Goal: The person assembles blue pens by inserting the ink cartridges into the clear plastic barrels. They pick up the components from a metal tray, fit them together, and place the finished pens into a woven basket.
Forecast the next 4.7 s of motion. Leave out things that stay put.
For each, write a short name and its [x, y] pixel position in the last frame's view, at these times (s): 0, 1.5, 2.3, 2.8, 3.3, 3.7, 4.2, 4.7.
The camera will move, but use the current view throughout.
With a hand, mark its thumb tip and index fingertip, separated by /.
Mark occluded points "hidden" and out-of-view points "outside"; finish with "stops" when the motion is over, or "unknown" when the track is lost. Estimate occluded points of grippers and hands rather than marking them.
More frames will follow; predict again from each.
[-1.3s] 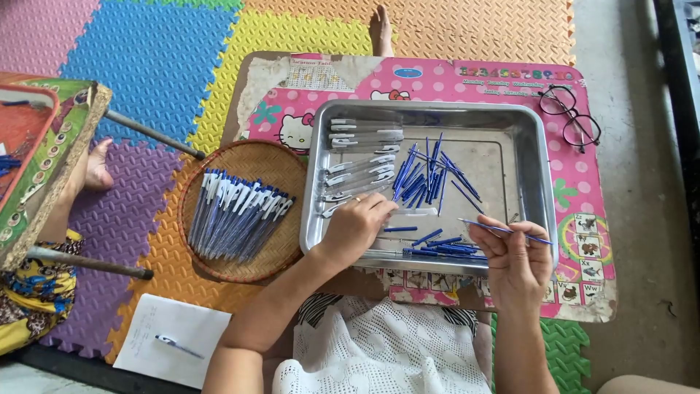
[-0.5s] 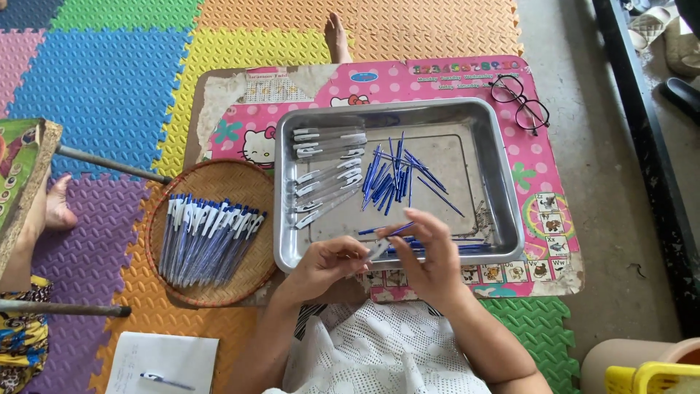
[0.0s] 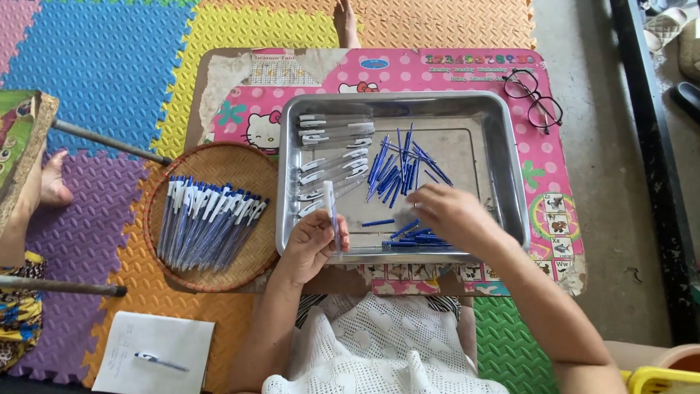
clear pen barrel with white clip: [332, 219] [387, 251] [410, 288] [430, 299] [433, 281] [427, 280] [429, 243] [419, 233]
blue pen plunger: [378, 222] [453, 231] [462, 239] [468, 250] [471, 230] [463, 227] [446, 215] [434, 207]
left hand: [333, 232]/[338, 222] [378, 264]/[392, 255] [396, 300]/[414, 292] [413, 312]/[436, 297] [414, 294]/[437, 281] [409, 293]/[432, 285] [409, 272]/[420, 250] [404, 258]/[410, 239]
right hand: [416, 209]/[409, 204] [474, 223]/[460, 215] [486, 232]/[467, 219] [483, 243]/[464, 238] [487, 225]/[472, 217] [476, 225]/[461, 219] [417, 260]/[416, 201] [407, 253]/[412, 188]

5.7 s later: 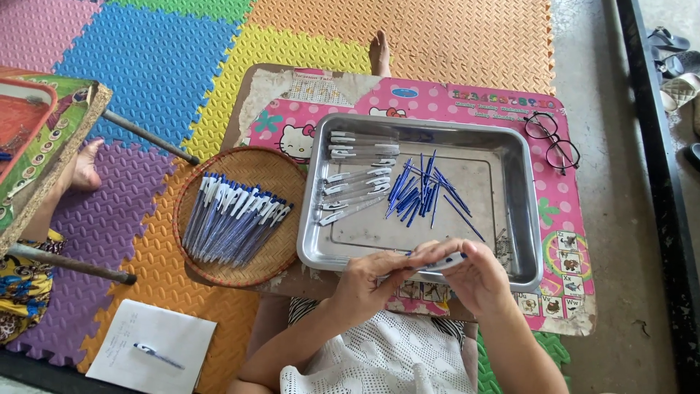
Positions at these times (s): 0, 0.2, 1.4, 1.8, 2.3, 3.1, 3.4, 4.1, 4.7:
clear pen barrel with white clip: [433, 266] [439, 273] [343, 230] [222, 206] [214, 216] hidden hidden hidden hidden
left hand: [410, 275]/[421, 257] [416, 285]/[428, 267] [341, 242]/[348, 234] [228, 220]/[227, 206] [220, 212]/[214, 203] [413, 208]/[406, 204] [403, 216]/[401, 209] [402, 237]/[396, 234] [446, 246]/[447, 240]
right hand: [466, 244]/[432, 258] [472, 252]/[439, 267] [498, 248]/[484, 232] [514, 237]/[505, 229] [503, 238]/[495, 230] [496, 247]/[488, 237] [495, 247]/[486, 237] [436, 209]/[436, 211] [533, 246]/[526, 239]

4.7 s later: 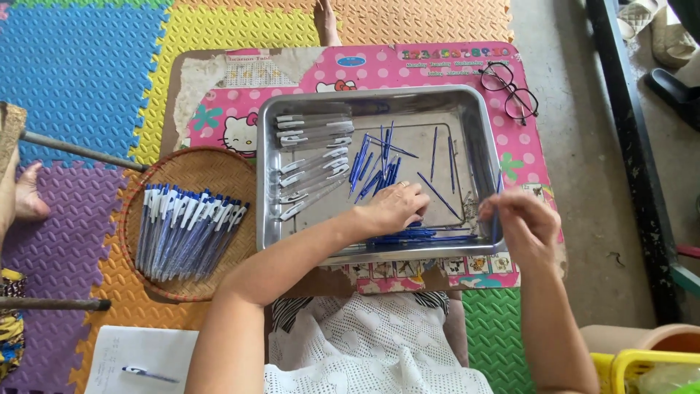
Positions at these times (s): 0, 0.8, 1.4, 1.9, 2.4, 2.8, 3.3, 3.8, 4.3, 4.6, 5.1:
clear pen barrel with white clip: [312, 200] [312, 200] [312, 200] [312, 200] [314, 195] [328, 194] [339, 212] [395, 267] [332, 240] [319, 221] [317, 224]
thin blue ink cartridge: [497, 206] [463, 235] [423, 237] [466, 214] [469, 218] [461, 230] [435, 251] [472, 242] hidden hidden hidden
blue pen plunger: hidden hidden hidden [366, 231] [366, 231] [366, 231] [366, 231] [366, 231] [366, 231] [366, 231] [379, 226]
left hand: [419, 218]/[418, 213] [390, 246]/[391, 228] [396, 240]/[401, 227] [361, 232]/[356, 226] [328, 211]/[322, 203] [329, 204]/[331, 182] [340, 211]/[339, 201] [358, 253]/[375, 236] [344, 254]/[354, 241] [333, 235]/[340, 217] [333, 237]/[343, 221]
right hand: [499, 208]/[492, 203] [460, 241]/[460, 233] [433, 242]/[425, 235] [475, 222]/[468, 210] [479, 224]/[473, 213] [470, 232]/[464, 224] [438, 255]/[437, 251] [472, 248]/[465, 240] [443, 226]/[435, 205] [385, 225]/[379, 219] [391, 230]/[386, 224]

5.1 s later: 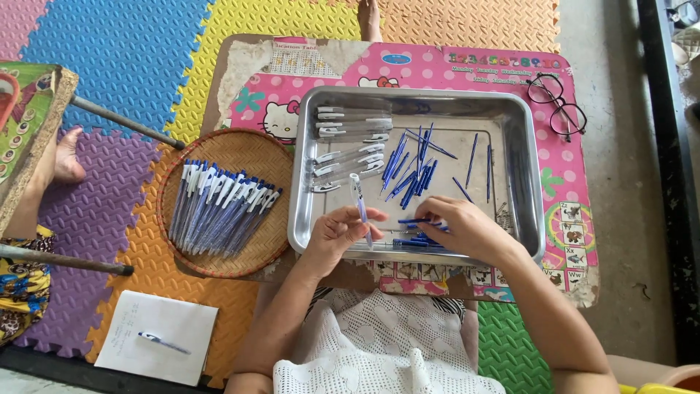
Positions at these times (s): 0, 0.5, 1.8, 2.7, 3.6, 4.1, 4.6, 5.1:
clear pen barrel with white clip: [361, 210] [409, 243] [439, 266] [434, 255] [415, 270] [373, 257] [194, 213] hidden
blue pen plunger: [415, 221] [452, 242] [467, 199] [452, 202] hidden hidden hidden hidden
left hand: [366, 226]/[377, 212] [407, 267]/[425, 249] [420, 284]/[440, 265] [427, 275]/[437, 258] [408, 277]/[418, 254] [383, 262]/[395, 247] [210, 206]/[201, 194] [334, 181]/[352, 172]
right hand: [423, 227]/[419, 220] [463, 241]/[453, 235] [455, 206]/[441, 211] [460, 207]/[438, 190] [462, 243]/[430, 256] [418, 272]/[425, 211] [477, 216]/[484, 183] [469, 224]/[460, 211]

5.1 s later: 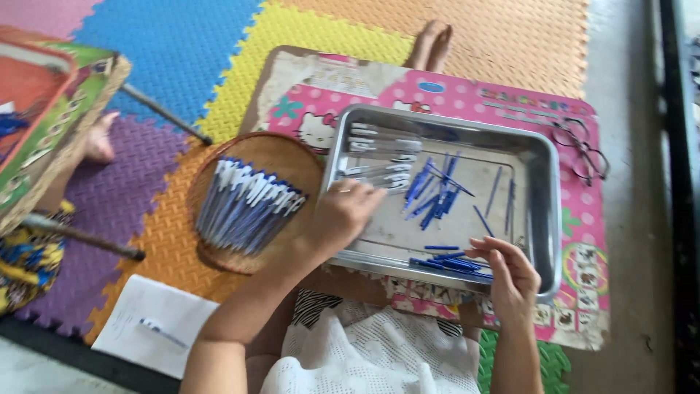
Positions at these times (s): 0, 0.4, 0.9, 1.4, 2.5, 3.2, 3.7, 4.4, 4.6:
clear pen barrel with white clip: [374, 196] [374, 196] [374, 196] [374, 196] [374, 196] [373, 195] [376, 187] [372, 186] [392, 205]
thin blue ink cartridge: hidden hidden [569, 279] [582, 274] [518, 288] [573, 282] [561, 282] [540, 276] [503, 273]
left hand: [365, 197]/[383, 190] [436, 169]/[436, 171] [467, 217]/[468, 218] [438, 229]/[439, 223] [471, 273]/[476, 273] [385, 209]/[389, 203] [402, 198]/[405, 196] [380, 195]/[378, 149] [389, 205]/[391, 182]
right hand: [492, 255]/[484, 241] [490, 256]/[481, 244] [566, 263]/[552, 252] [582, 276]/[589, 264] [506, 289]/[496, 282] [580, 288]/[572, 279] [567, 288]/[559, 276] [542, 276]/[530, 268] [499, 275]/[488, 267]

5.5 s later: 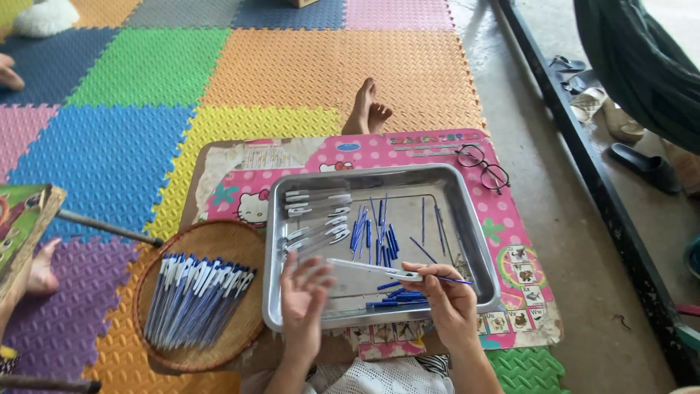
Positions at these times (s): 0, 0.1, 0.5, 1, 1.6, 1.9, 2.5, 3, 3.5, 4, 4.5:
clear pen barrel with white clip: [375, 269] [378, 271] [358, 302] [316, 277] [321, 282] [326, 275] [348, 281] [364, 304] [387, 321] [378, 340] [379, 323]
thin blue ink cartridge: [432, 277] [437, 278] [373, 296] hidden hidden hidden hidden hidden hidden hidden hidden
blue pen plunger: hidden hidden hidden hidden hidden [392, 234] [392, 275] [406, 283] [418, 280] [409, 281] [402, 270]
left hand: [322, 290]/[295, 252] [327, 296]/[305, 259] [349, 311]/[355, 296] [324, 286]/[320, 260] [330, 291]/[329, 266] [337, 286]/[337, 264] [366, 298]/[364, 273] [374, 324]/[383, 295] [384, 345]/[398, 315] [380, 355]/[409, 338] [389, 339]/[405, 316]
right hand: [429, 281]/[417, 274] [429, 281]/[418, 275] [378, 314]/[371, 287] [416, 244]/[411, 238] [387, 220]/[384, 221] [394, 246]/[390, 235] [388, 285]/[382, 278] [417, 284]/[407, 276] [416, 281]/[411, 276] [409, 285]/[399, 288] [403, 273]/[388, 265]

